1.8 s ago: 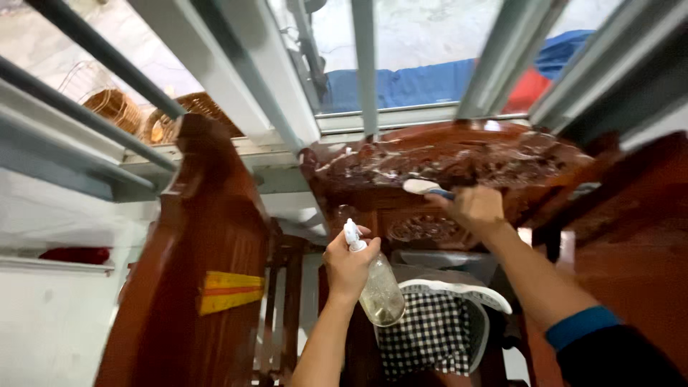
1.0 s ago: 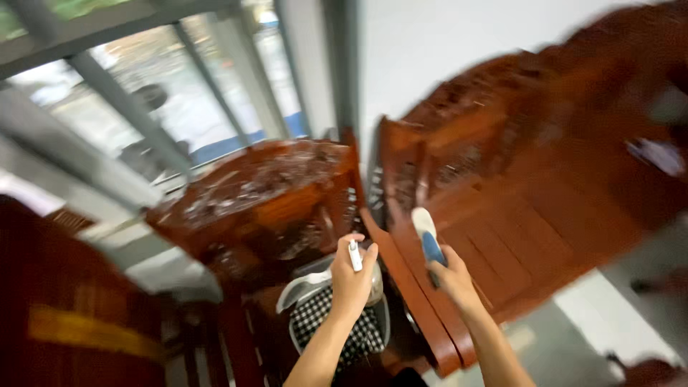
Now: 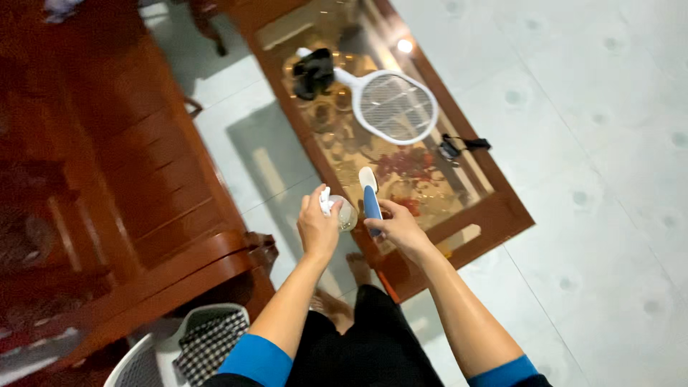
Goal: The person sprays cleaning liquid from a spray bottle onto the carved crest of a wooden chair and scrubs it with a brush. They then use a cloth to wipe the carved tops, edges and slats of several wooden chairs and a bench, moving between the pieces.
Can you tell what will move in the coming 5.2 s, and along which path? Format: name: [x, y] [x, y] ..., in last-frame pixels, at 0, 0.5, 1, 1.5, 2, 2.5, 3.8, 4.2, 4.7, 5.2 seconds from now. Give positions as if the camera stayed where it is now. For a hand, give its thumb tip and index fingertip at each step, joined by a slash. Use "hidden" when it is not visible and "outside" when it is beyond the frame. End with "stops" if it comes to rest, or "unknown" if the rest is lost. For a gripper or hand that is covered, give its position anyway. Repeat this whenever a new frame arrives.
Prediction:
clear spray bottle with white nozzle: [340, 212] [381, 195] [383, 197] [376, 181] [376, 181] hidden hidden hidden hidden hidden
blue and white scrub brush: [371, 199] [397, 206] [383, 189] [364, 166] [336, 131] hidden hidden hidden hidden hidden
dark grey and yellow cloth: [314, 73] [314, 73] [314, 73] [304, 76] [229, 127] outside outside outside outside outside
left hand: [341, 201]/[326, 185] [380, 199]/[377, 179] [379, 185]/[372, 176] [274, 116]/[267, 114] [232, 126]/[232, 113] [38, 303]/[23, 293] outside outside outside outside
right hand: [365, 223]/[365, 205] [395, 213]/[397, 207] [350, 124]/[351, 102] [316, 87]/[325, 83] [249, 128]/[235, 109] [61, 280]/outside outside outside outside outside

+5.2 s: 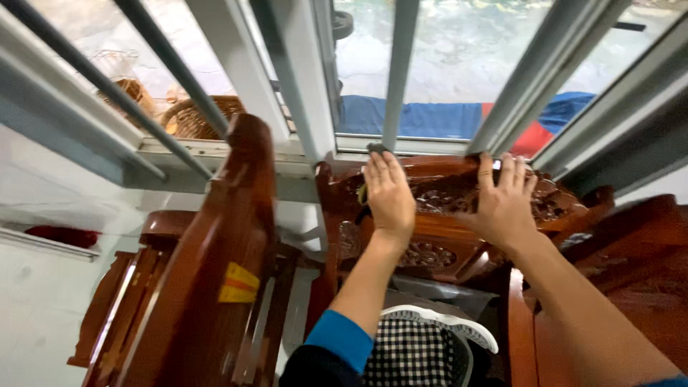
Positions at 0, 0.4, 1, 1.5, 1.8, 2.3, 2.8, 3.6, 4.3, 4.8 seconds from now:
dark grey and yellow cloth: [371, 177] [414, 171] [327, 173] [335, 185] [375, 207] [354, 207] [400, 208] [394, 214] [392, 192] [405, 215]
left hand: [393, 173]/[383, 151] [420, 182]/[409, 159] [325, 189]/[321, 158] [313, 201]/[321, 162] [328, 190]/[350, 159] [333, 193]/[350, 168] [334, 196]/[348, 171] stops
right hand: [454, 216]/[489, 153] [448, 204]/[481, 148] [335, 168]/[339, 164] [348, 188]/[342, 178] [387, 221]/[372, 210] [371, 221]/[356, 206] [412, 226]/[406, 204] [412, 233]/[403, 209] [393, 207]/[398, 191] [409, 229]/[415, 210]

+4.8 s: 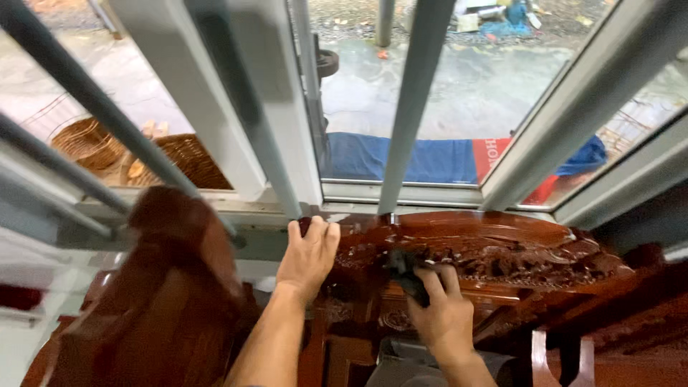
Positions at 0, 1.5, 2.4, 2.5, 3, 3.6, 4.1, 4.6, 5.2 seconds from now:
dark grey and yellow cloth: [406, 274] [476, 237] [514, 280] [522, 277] [474, 243] [505, 224] [618, 271] [542, 302] [604, 292]
left hand: [318, 252]/[332, 223] [357, 254]/[336, 217] [417, 249]/[448, 209] [418, 252]/[447, 213] [414, 253]/[436, 216] [412, 248]/[430, 213] [512, 279]/[555, 223] [499, 292]/[537, 233] [491, 287]/[535, 238]
right hand: [411, 292]/[418, 268] [460, 254]/[487, 235] [508, 287]/[528, 273] [512, 288]/[543, 276] [473, 266]/[491, 243] [503, 248]/[514, 217] [625, 301]/[642, 272] [546, 325]/[567, 306] [593, 310]/[630, 290]

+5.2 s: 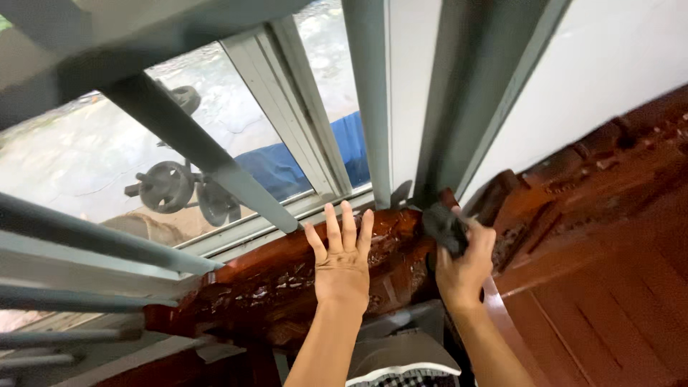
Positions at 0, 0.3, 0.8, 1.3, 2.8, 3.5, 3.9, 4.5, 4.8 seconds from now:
dark grey and yellow cloth: [444, 228] [447, 233] [327, 271] [335, 269] [300, 276] [327, 267] [488, 240] outside outside
left hand: [348, 271]/[365, 212] [358, 277]/[374, 212] [286, 289]/[313, 234] [282, 288]/[296, 241] [254, 354]/[212, 322] outside/[251, 384] outside outside outside
right hand: [445, 246]/[458, 219] [440, 244]/[457, 234] [330, 287]/[337, 266] [335, 285]/[342, 270] [291, 295]/[297, 277] [359, 293]/[341, 271] [492, 252]/[498, 227] outside outside

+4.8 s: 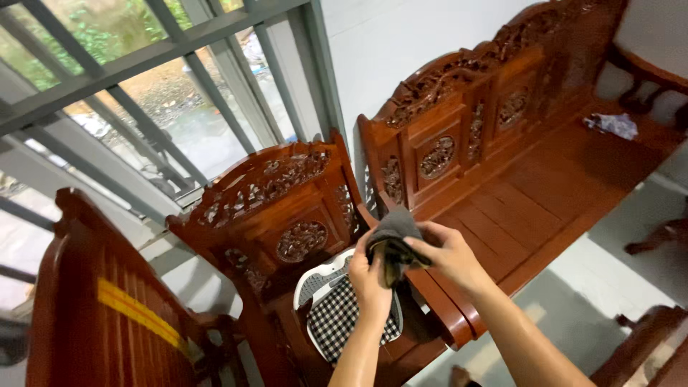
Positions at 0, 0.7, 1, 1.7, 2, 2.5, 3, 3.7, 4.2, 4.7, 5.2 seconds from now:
dark grey and yellow cloth: [394, 243] [495, 192] [527, 178] [484, 111] [457, 101] [380, 127] [383, 152] [397, 132] [424, 129] [444, 114] [445, 89]
left hand: [384, 244]/[385, 231] [497, 194]/[478, 181] [519, 182]/[508, 172] [474, 109]/[459, 94] [388, 121]/[369, 107] [373, 157]/[365, 129] [370, 153]/[367, 123] [375, 153]/[367, 123] [379, 150]/[364, 124] [437, 91]/[435, 67] [440, 97]/[439, 78]
right hand: [412, 240]/[409, 231] [500, 198]/[498, 180] [539, 177]/[521, 165] [487, 108]/[477, 102] [458, 108]/[455, 94] [386, 134]/[383, 131] [388, 156]/[383, 152] [405, 138]/[403, 128] [429, 137]/[427, 126] [451, 115]/[445, 111] [448, 98]/[445, 93]

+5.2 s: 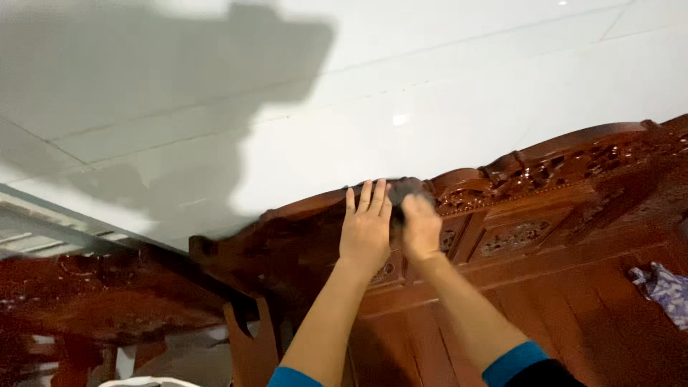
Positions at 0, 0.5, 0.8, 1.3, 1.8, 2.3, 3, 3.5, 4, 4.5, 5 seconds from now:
dark grey and yellow cloth: [406, 196] [430, 184] [407, 233] [442, 229] [388, 226] [393, 228] [471, 217] [409, 213] [379, 201] [522, 181] [487, 148]
left hand: [374, 223]/[386, 190] [375, 238]/[387, 185] [374, 240]/[386, 186] [371, 241]/[388, 188] [365, 231]/[391, 188] [360, 228]/[393, 189] [357, 236]/[384, 189] [358, 239]/[371, 188] [365, 234]/[371, 185] [372, 228]/[380, 177] [382, 231]/[378, 175]
right hand: [406, 210]/[402, 204] [429, 197]/[446, 183] [406, 241]/[423, 216] [443, 227]/[463, 223] [380, 231]/[383, 226] [385, 230]/[403, 226] [473, 216]/[482, 209] [401, 236]/[402, 225] [368, 232]/[369, 206] [522, 197]/[526, 182] [488, 175]/[488, 151]

